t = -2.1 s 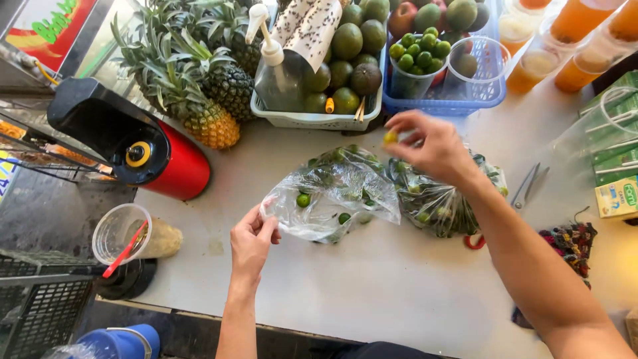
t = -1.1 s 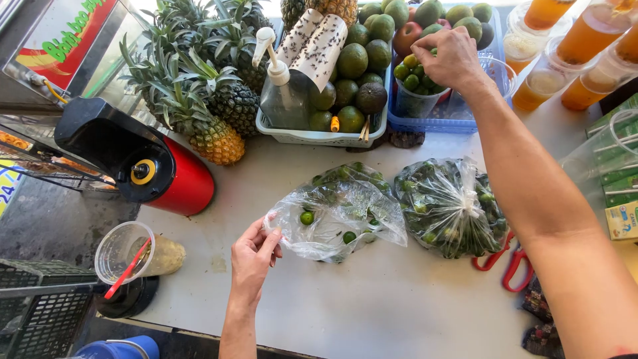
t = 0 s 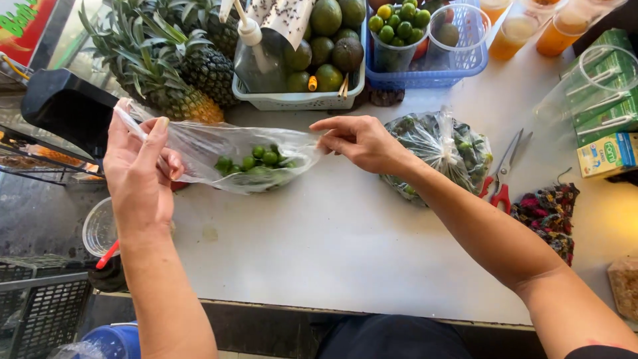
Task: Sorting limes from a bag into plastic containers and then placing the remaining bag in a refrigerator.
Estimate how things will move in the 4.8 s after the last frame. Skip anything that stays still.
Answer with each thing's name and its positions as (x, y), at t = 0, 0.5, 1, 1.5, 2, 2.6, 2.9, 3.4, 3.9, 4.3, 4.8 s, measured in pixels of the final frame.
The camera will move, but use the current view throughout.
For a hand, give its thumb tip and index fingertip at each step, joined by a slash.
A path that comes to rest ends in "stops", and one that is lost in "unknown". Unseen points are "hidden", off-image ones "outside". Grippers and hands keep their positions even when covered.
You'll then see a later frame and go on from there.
clear plastic bag with a few limes and leaves: (247, 160) (235, 181) stops
clear plastic bag full of limes: (439, 157) (423, 159) (379, 184) (364, 193) (380, 173) (382, 177) (379, 181) (382, 176) (379, 166) (377, 177) (376, 174)
left hand: (164, 125)/(136, 96) (158, 164)/(149, 163) (390, 178)/(385, 153) (363, 168)/(355, 169) (343, 162)/(338, 155) (322, 156)/(334, 145) (358, 179)/(367, 170) (372, 188)/(368, 169) (366, 179)/(374, 164) (336, 200)/(330, 189) (334, 195)/(341, 183)
right hand: (327, 137)/(314, 127) (442, 147)/(455, 139) (387, 155)/(387, 151) (387, 136)/(384, 115) (439, 144)/(440, 141) (437, 135)/(433, 117) (392, 190)/(378, 194) (418, 196)/(407, 143) (385, 180)/(388, 179) (382, 198)/(378, 183) (357, 207)/(356, 192)

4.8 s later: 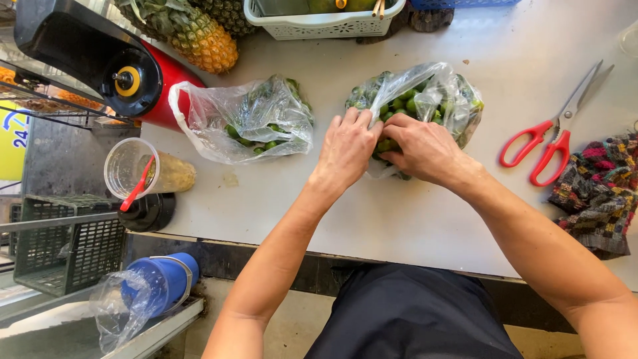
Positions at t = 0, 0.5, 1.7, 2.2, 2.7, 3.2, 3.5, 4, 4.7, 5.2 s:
clear plastic bag full of limes: (414, 118) (413, 117) (409, 123) (406, 119) (407, 120) (404, 121) (404, 124) (404, 135) stops
handful of green limes: hidden hidden hidden hidden hidden hidden hidden (445, 82) outside hidden
handful of green limes: hidden hidden hidden hidden hidden hidden hidden (373, 136) (371, 121) (367, 139)
left hand: (361, 142)/(369, 128) (364, 155)/(367, 137) (374, 163)/(368, 146) (388, 164)/(381, 151) (387, 164)/(376, 155) (389, 149)/(378, 137) (388, 146)/(375, 134) (387, 138)/(375, 128) (370, 128)/(374, 120) (379, 135)/(381, 135)
right hand: (387, 156)/(386, 139) (384, 145)/(376, 133) (398, 143)/(406, 123) (409, 142)/(416, 134) (407, 144)/(406, 127) (403, 142)/(414, 133) (405, 146)/(415, 137) (427, 97)/(433, 89) outside (418, 114)/(411, 105)

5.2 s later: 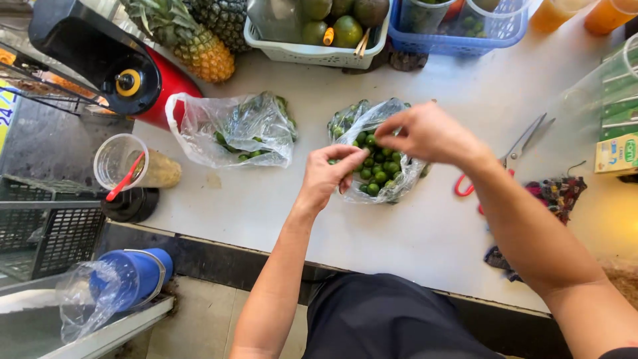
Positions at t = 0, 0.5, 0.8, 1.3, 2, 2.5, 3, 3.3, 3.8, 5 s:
handful of green limes: (344, 154) (340, 168) (337, 176) (342, 182) (349, 191) (354, 190) (358, 189) (360, 188) (366, 183) outside
handful of green limes: hidden hidden hidden hidden (391, 188) (387, 170) (406, 153) (420, 142) (445, 120) hidden
left hand: (354, 152)/(355, 152) (345, 188)/(337, 187) (354, 174)/(343, 174) (367, 192)/(365, 182) (358, 177)/(364, 174) (383, 207)/(375, 194) (376, 194)/(367, 181) (378, 192)/(370, 180) (390, 187)/(384, 180) outside
right hand: (388, 138)/(383, 130) (382, 185)/(376, 181) (366, 201)/(366, 189) (377, 189)/(376, 184) (386, 195)/(388, 184) (383, 176)/(383, 161) (395, 179)/(385, 170) (400, 187)/(394, 181) (441, 130)/(437, 106) (570, 45)/(560, 41)

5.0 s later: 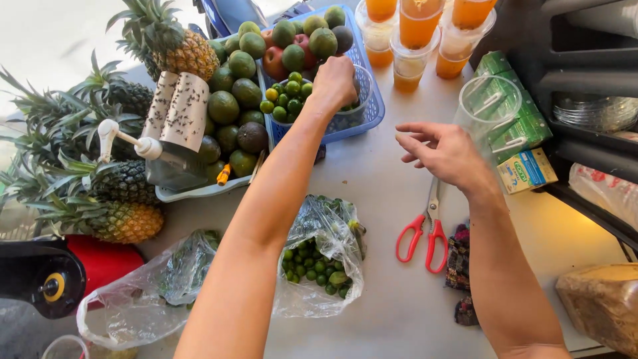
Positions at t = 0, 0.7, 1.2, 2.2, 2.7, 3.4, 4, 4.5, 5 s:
clear plastic bag full of limes: (319, 256) (311, 255) (291, 267) (309, 250) stops
handful of green limes: hidden hidden hidden (325, 239) (324, 236) (323, 246) (325, 212) (333, 87) (334, 131)
left hand: (348, 90)/(347, 80) (270, 305)/(247, 288) (236, 314)/(235, 299) (312, 286)/(305, 277) (330, 271)/(317, 256) (307, 279)/(295, 266) (308, 267)/(299, 249) (297, 252)/(303, 242) (292, 258)/(287, 241)
right hand: (399, 140)/(396, 132) (332, 262)/(330, 233) (325, 244)/(319, 224) (308, 262)/(314, 243) (312, 255)/(311, 237) (320, 262)/(310, 248) (312, 236)/(304, 220) (327, 96)/(326, 79) (300, 212)/(294, 205)

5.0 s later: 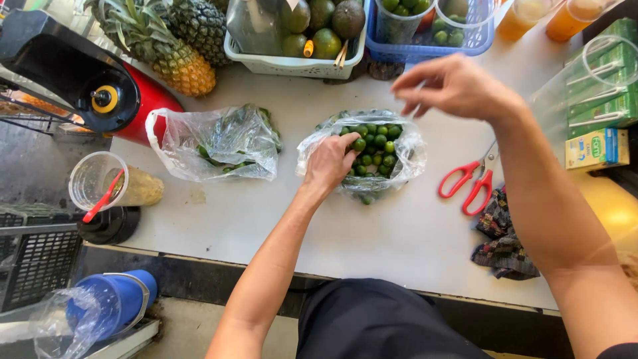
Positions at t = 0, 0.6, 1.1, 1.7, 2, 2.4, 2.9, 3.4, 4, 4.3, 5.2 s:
handful of green limes: (356, 144) (335, 147) hidden hidden hidden hidden hidden (372, 137) (469, 10) (488, 2) hidden
handful of green limes: hidden hidden hidden hidden (395, 128) outside (459, 13) (459, 13) hidden hidden hidden
left hand: (356, 152)/(356, 135) (326, 128)/(339, 132) (348, 163)/(349, 155) (347, 176)/(357, 167) (348, 175)/(364, 167) (348, 173)/(364, 167) (351, 177)/(357, 166) (386, 145)/(389, 134) (482, 10)/outside outside (334, 193)/(337, 188)
right hand: (406, 96)/(397, 90) (381, 174)/(378, 154) (369, 167)/(365, 151) (366, 186)/(364, 171) (395, 142)/(389, 125) outside (443, 55)/(442, 43) (429, 135)/(422, 126) (486, 135)/(479, 122) (474, 126)/(464, 116) (374, 180)/(369, 172)

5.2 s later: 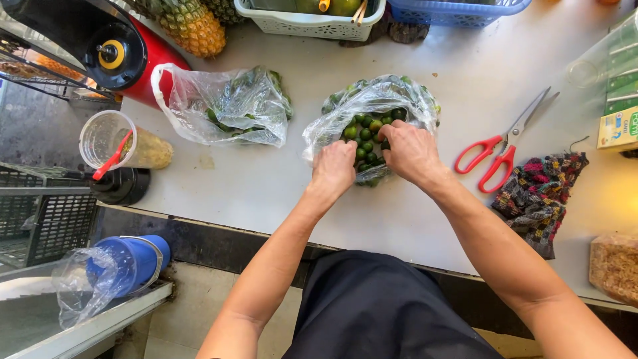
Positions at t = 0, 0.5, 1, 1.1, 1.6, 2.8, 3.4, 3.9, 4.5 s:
handful of green limes: hidden hidden hidden hidden hidden hidden hidden (362, 144) (414, 85)
left hand: (346, 162)/(349, 157) (354, 164)/(360, 156) (355, 170)/(363, 147) (354, 169)/(361, 146) (350, 138)/(345, 116) (346, 155)/(339, 140) (344, 153)/(344, 133) (341, 153)/(344, 139) (351, 150)/(342, 144)
right hand: (389, 149)/(384, 141) (377, 135)/(372, 120) (381, 148)/(374, 129) (379, 148)/(369, 127) (373, 148)/(363, 133) (366, 142)/(355, 119) (365, 147)/(352, 132) (367, 152)/(353, 140) (404, 94)/(402, 76)

